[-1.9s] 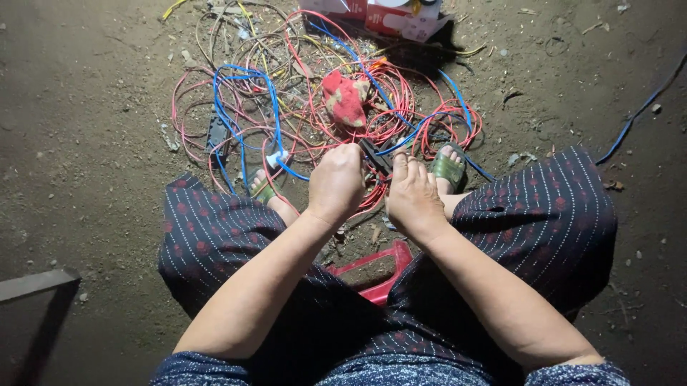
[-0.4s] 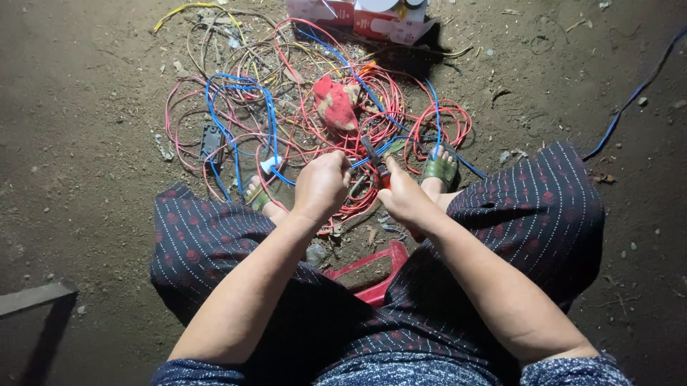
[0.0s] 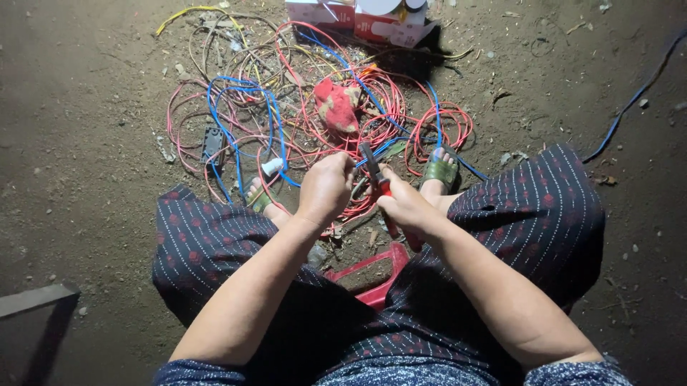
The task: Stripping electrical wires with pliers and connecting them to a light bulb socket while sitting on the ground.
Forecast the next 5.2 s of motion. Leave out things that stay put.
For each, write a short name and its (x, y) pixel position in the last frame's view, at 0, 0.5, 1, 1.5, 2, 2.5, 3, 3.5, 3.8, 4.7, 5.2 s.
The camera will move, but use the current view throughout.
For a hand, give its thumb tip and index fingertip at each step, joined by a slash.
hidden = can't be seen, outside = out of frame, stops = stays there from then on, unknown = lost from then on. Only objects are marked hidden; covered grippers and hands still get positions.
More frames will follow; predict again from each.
red-handled pliers: (381, 184) (418, 164) (422, 160) (403, 172) (390, 175) (381, 179) (398, 171) (383, 174) (384, 174) (369, 169) (380, 165)
blue electrical wire: (362, 162) (370, 165) (362, 126) (370, 136) (367, 149) (360, 152) (361, 140) (356, 146) (356, 149) (369, 154) (355, 153)
left hand: (351, 174)/(353, 168) (333, 187)/(340, 191) (326, 132)/(330, 137) (343, 143)/(344, 142) (348, 148)/(350, 163) (348, 152)/(346, 151) (331, 141)/(333, 146) (334, 153)/(330, 153) (335, 163)/(332, 159) (344, 166)/(336, 170) (337, 160)/(336, 164)
right hand: (377, 207)/(374, 164) (411, 187)/(405, 144) (411, 185)/(416, 137) (382, 189)/(375, 174) (388, 196)/(373, 176) (383, 207)/(368, 169) (380, 192)/(375, 174) (386, 203)/(379, 161) (388, 200)/(378, 159) (382, 204)/(383, 152) (388, 199)/(384, 152)

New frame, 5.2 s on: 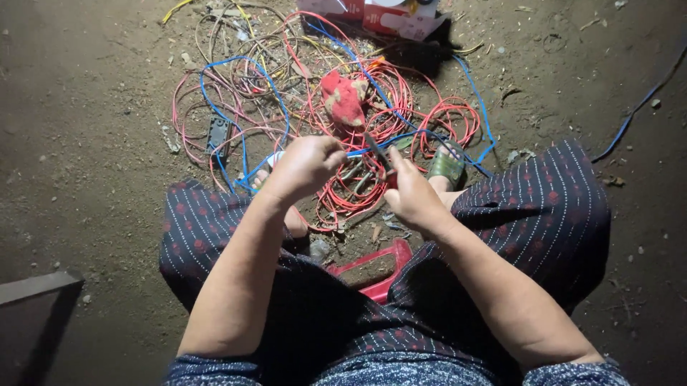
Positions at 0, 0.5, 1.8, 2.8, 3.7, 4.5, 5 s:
red-handled pliers: (384, 164) (378, 171) (378, 182) (375, 181) (382, 174) (378, 178) (373, 178)
blue electrical wire: (360, 152) (357, 160) (355, 159) (351, 161) (364, 143) (353, 153) (353, 167)
left hand: (342, 159)/(341, 163) (340, 168)/(341, 168) (338, 167)/(343, 165) (329, 172)/(333, 178) (348, 154)/(345, 161) (337, 168)/(338, 174) (342, 179)/(338, 181)
right hand: (392, 198)/(389, 151) (389, 203)/(390, 152) (385, 203)/(375, 160) (383, 206)/(374, 165) (376, 196)/(370, 177) (371, 202)/(358, 180) (390, 208)/(374, 161)

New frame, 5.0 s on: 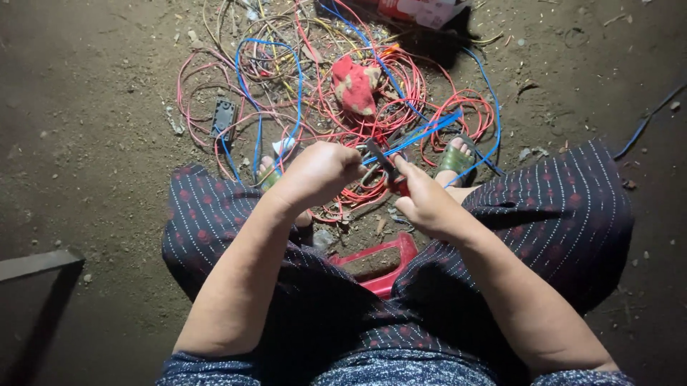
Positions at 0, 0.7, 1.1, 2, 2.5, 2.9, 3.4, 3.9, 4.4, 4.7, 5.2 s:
red-handled pliers: (391, 174) (382, 178) (406, 158) (399, 173) (397, 171) (399, 157) (400, 159) (421, 150) (421, 162) (415, 165) (411, 173)
blue electrical wire: (371, 161) (382, 155) (373, 150) (374, 139) (375, 142) (375, 144) (372, 152) (374, 131) (390, 133) (386, 139) (383, 139)
left hand: (360, 173)/(355, 175) (352, 171)/(350, 174) (346, 172)/(341, 174) (357, 146)/(358, 157) (360, 151)/(352, 156) (361, 150)/(359, 156) (354, 169)/(348, 169) (340, 139)/(340, 140) (365, 143)/(368, 145) (361, 148)/(361, 146) (360, 158)/(357, 165)
right hand: (407, 206)/(393, 156) (395, 206)/(385, 167) (412, 191)/(415, 140) (397, 195)/(384, 154) (391, 195)/(386, 152) (405, 189)/(409, 136) (408, 191)/(412, 133) (425, 177)/(435, 126) (412, 178)/(406, 163) (405, 189)/(399, 160) (401, 195)/(396, 179)

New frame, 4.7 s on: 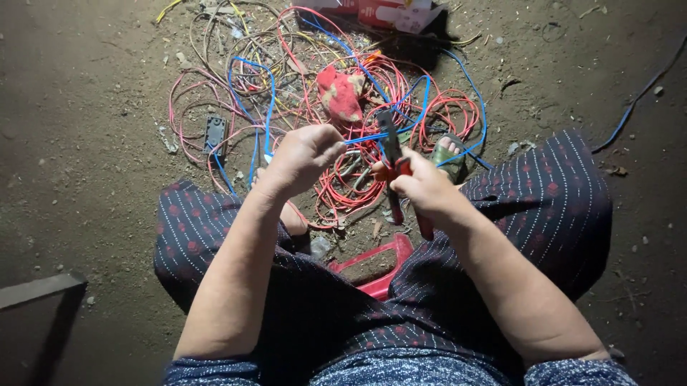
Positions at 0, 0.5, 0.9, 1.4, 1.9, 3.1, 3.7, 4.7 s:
red-handled pliers: (396, 163) (391, 171) (377, 181) (410, 155) (401, 157) (392, 160) (385, 161) (383, 162)
blue electrical wire: (365, 139) (361, 140) (370, 141) (363, 158) (370, 132) (362, 133) stops
left hand: (341, 150)/(341, 148) (341, 160)/(340, 167) (344, 157)/(338, 155) (354, 189)/(342, 192) (347, 150)/(348, 157) (342, 147)/(343, 157) (342, 151)/(339, 159) (344, 153)/(346, 156)
right hand: (387, 187)/(380, 160) (383, 193)/(377, 178) (372, 201)/(363, 180) (397, 170)/(400, 159) (392, 180)/(381, 158) (390, 184)/(377, 155) (388, 186)/(383, 143) (387, 190)/(376, 145)

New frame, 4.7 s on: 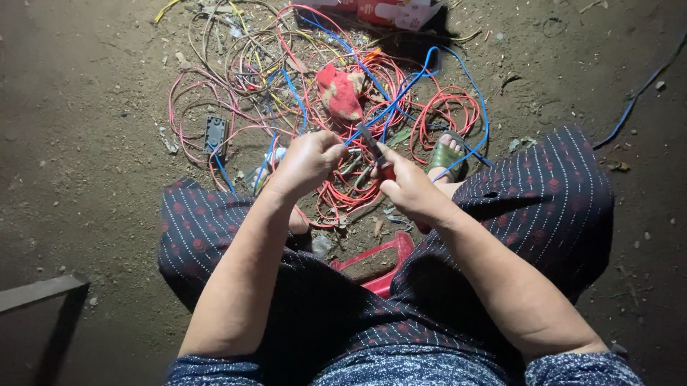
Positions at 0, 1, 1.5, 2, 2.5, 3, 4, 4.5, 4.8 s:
red-handled pliers: (381, 161) (408, 141) (400, 149) (395, 154) (382, 155) (405, 144) (405, 145) (382, 150) (440, 129)
blue electrical wire: (356, 135) (362, 127) (364, 123) (363, 124) (362, 130) (367, 124) (363, 132) (358, 133) (368, 113)
left hand: (342, 152)/(344, 155) (330, 154)/(330, 154) (337, 140)/(342, 153) (343, 145)/(347, 152) (347, 153)/(351, 151) (344, 142)/(342, 149) (336, 150)/(330, 151) (344, 149)/(337, 149) (344, 136)/(337, 137)
right hand: (386, 189)/(374, 144) (405, 168)/(402, 122) (392, 168)/(385, 133) (386, 174)/(379, 137) (386, 181)/(376, 133) (401, 162)/(403, 117) (403, 172)/(397, 120) (394, 174)/(388, 124) (428, 149)/(422, 119)

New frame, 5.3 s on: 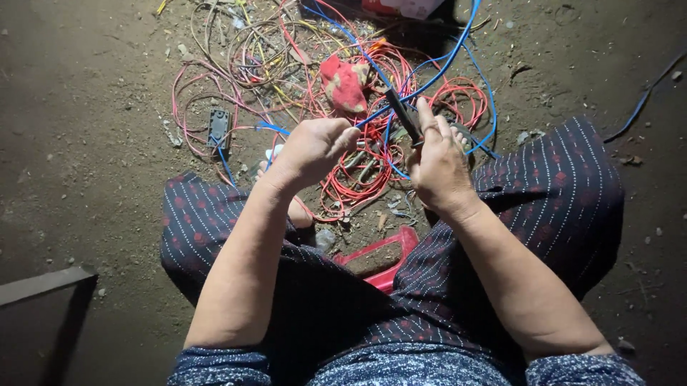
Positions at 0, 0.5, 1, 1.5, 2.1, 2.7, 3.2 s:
red-handled pliers: (412, 132) (394, 137) (402, 139) (456, 124) (400, 125) (386, 105) (371, 110)
blue electrical wire: (375, 115) (364, 115) (359, 120) (374, 107) (376, 104) (357, 91) (340, 104)
left hand: (353, 132)/(348, 145) (344, 126)/(347, 133) (344, 135)/(340, 128) (333, 127)/(326, 142) (345, 130)/(337, 135) (322, 133)/(321, 136) (325, 133)/(332, 132)
right hand: (416, 152)/(418, 98) (401, 151)/(399, 102) (403, 154)/(398, 107) (431, 139)/(424, 126) (404, 148)/(408, 93) (388, 138)/(383, 88) (376, 148)/(369, 92)

